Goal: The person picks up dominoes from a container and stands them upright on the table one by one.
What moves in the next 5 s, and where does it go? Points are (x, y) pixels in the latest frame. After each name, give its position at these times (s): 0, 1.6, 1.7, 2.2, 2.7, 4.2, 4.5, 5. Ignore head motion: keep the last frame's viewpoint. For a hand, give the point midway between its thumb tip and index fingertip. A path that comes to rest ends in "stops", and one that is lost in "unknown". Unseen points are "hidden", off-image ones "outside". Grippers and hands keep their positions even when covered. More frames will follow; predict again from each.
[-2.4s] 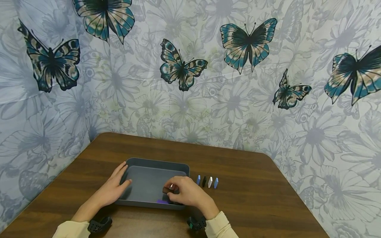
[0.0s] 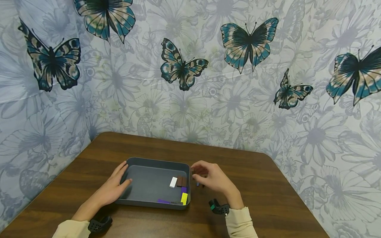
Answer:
brown domino: (193, 173) (215, 169) (216, 169) (222, 170) (223, 175) (222, 183) stops
right hand: (191, 175) (215, 168) (216, 168) (222, 170) (224, 176) (221, 186) (220, 183) (222, 172)

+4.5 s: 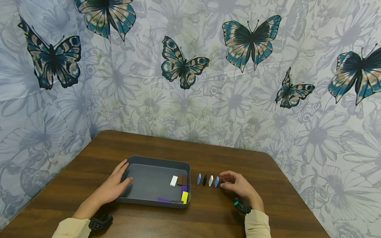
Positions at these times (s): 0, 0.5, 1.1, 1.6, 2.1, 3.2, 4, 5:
right hand: (221, 182) (223, 171) (217, 167) (211, 170) (202, 174) (187, 185) (179, 194) (173, 202)

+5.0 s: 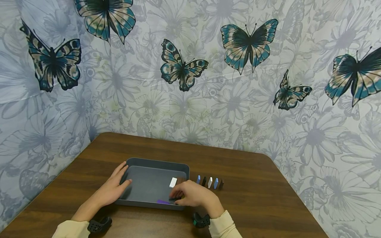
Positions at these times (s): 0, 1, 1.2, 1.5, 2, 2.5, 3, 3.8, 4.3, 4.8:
black domino: hidden (172, 200) (172, 200) (173, 200) (173, 200) (173, 199) (174, 198) (176, 196) (175, 192) (179, 185)
right hand: (172, 203) (171, 202) (171, 202) (171, 203) (172, 202) (171, 200) (171, 199) (173, 197) (172, 195) (177, 188)

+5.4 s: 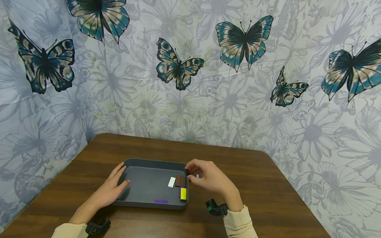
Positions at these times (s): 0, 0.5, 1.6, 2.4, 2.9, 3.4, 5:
black domino: (188, 173) (197, 167) (218, 165) (227, 170) (228, 176) (227, 181) (226, 185)
right hand: (186, 176) (195, 170) (218, 165) (228, 170) (229, 177) (228, 181) (226, 172)

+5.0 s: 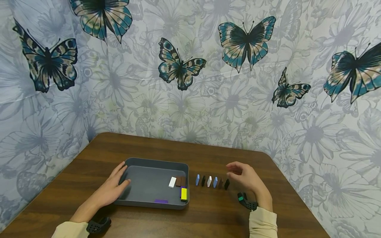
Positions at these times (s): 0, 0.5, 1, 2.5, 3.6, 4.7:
right hand: (227, 172) (218, 170) (205, 173) (172, 194) (160, 203) (160, 203)

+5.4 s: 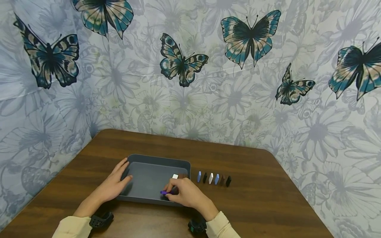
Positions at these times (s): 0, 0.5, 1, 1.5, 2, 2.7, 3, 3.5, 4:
purple domino: (164, 193) (165, 192) (165, 191) (167, 186) (170, 182) (176, 178) (179, 178) (184, 178) (189, 177)
right hand: (166, 197) (165, 197) (162, 193) (163, 189) (166, 185) (174, 181) (176, 181) (182, 181) (187, 181)

